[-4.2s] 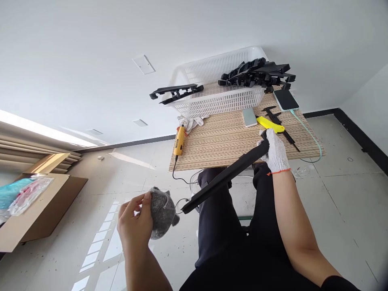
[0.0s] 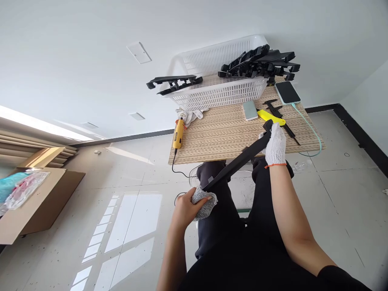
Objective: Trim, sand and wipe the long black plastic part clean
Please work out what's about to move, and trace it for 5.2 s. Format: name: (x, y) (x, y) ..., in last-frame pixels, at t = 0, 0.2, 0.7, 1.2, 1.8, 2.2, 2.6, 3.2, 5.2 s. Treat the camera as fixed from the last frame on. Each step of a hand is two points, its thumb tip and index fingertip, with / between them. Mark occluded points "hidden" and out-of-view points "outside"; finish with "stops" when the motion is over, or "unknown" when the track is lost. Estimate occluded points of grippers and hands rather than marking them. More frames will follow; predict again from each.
long black plastic part: (238, 163) (235, 162) (221, 157) (224, 136) (233, 137) (230, 137) (231, 133) (232, 133) (239, 131)
gray cloth: (205, 203) (198, 201) (163, 185) (176, 130) (205, 127) (212, 132) (232, 130) (229, 130) (214, 125)
left hand: (209, 196)/(197, 204) (200, 193)/(191, 201) (153, 178)/(156, 183) (164, 123)/(163, 114) (215, 118)/(187, 116) (215, 126)/(211, 122) (255, 137)/(251, 124) (244, 132)/(247, 122) (236, 119)/(240, 125)
right hand: (276, 119)/(268, 126) (278, 119)/(270, 125) (271, 122)/(262, 126) (264, 129)/(259, 134) (262, 130)/(264, 137) (259, 131)/(262, 137) (264, 128)/(264, 136) (263, 127)/(264, 135) (273, 125)/(270, 135)

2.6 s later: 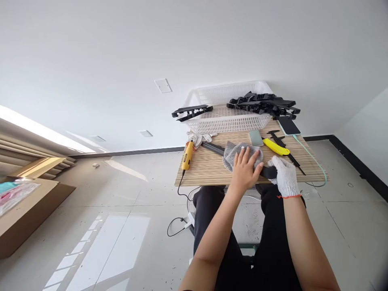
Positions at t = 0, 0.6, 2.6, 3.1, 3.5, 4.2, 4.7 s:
long black plastic part: (239, 159) (240, 159) (247, 158) (247, 158) (246, 160) (245, 163) (244, 164)
gray cloth: (240, 156) (238, 156) (223, 150) (229, 149) (231, 150) (227, 156) (248, 167)
left hand: (263, 164)/(258, 152) (252, 159)/(254, 150) (244, 146)/(246, 151) (255, 151)/(250, 159) (258, 152)/(254, 160) (245, 136)/(240, 151) (258, 153)/(256, 158)
right hand: (270, 157)/(270, 164) (270, 156)/(270, 163) (278, 155)/(276, 164) (281, 156)/(278, 163) unknown

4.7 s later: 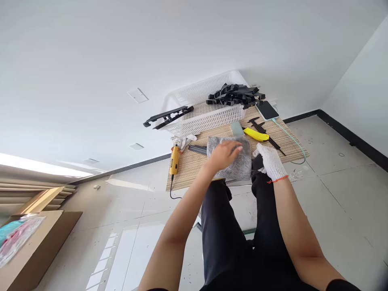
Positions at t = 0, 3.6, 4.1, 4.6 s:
long black plastic part: (227, 157) (227, 152) (211, 136) (196, 136)
gray cloth: (230, 159) (253, 167) (231, 157) (218, 150)
left hand: (237, 144)/(238, 148) (248, 233)/(259, 236) (241, 170)/(242, 162) (229, 158)/(230, 169)
right hand: (256, 144)/(256, 155) (273, 155)/(273, 152) (243, 159)/(244, 153) (232, 149)/(232, 145)

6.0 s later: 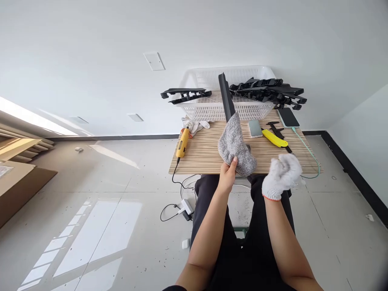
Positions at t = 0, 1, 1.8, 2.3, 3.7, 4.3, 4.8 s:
gray cloth: (235, 147) (239, 147) (238, 150) (238, 150) (234, 139) (233, 133) (232, 135)
right hand: (270, 158)/(281, 153) (241, 167)/(248, 151) (244, 165)/(246, 156) (243, 164)/(245, 158) (215, 160)/(226, 144) (215, 153)/(228, 139) (219, 152)/(230, 139)

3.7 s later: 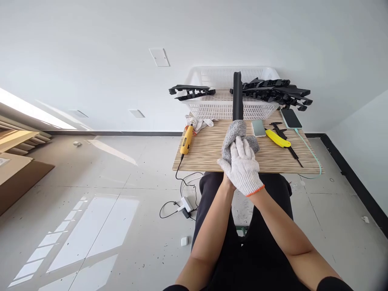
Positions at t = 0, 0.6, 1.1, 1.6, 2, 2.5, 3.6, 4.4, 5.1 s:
long black plastic part: hidden (239, 116) (238, 117) (238, 122) (237, 129) (235, 123) (236, 128) (232, 118) (234, 119)
gray cloth: (238, 138) (238, 132) (236, 134) (240, 106) (240, 88) (235, 77) (233, 87) (225, 108) (225, 138)
right hand: (219, 158)/(230, 142) (220, 150)/(233, 137) (223, 150)/(234, 137) (220, 113)/(234, 103) (219, 93)/(235, 84) (225, 76)/(240, 82) (229, 89)/(229, 83) (223, 126)/(225, 117) (219, 153)/(223, 147)

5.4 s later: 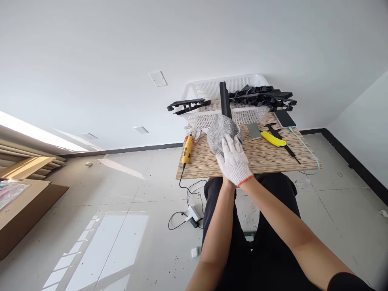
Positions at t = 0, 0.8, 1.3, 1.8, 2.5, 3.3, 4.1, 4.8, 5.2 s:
long black plastic part: (227, 120) (227, 130) (226, 126) (227, 133) (221, 123) (222, 124) (223, 128) (234, 126) (232, 125)
gray cloth: (222, 133) (213, 101) (213, 94) (219, 95) (217, 133) (234, 145) (240, 156) (246, 157) (248, 155)
left hand: (228, 151)/(241, 149) (224, 154)/(233, 153) (223, 152)/(235, 154) (226, 153)/(237, 157) (220, 160)/(231, 153) (233, 156)/(237, 154) (242, 159)/(241, 156) (246, 160)/(250, 159) (242, 158)/(228, 148)
right hand: (219, 153)/(223, 137) (208, 106)/(218, 91) (212, 96)/(219, 84) (213, 98)/(217, 89) (217, 153)/(218, 141) (236, 167)/(242, 153) (242, 170)/(247, 171) (244, 177)/(248, 169) (243, 174)/(250, 164)

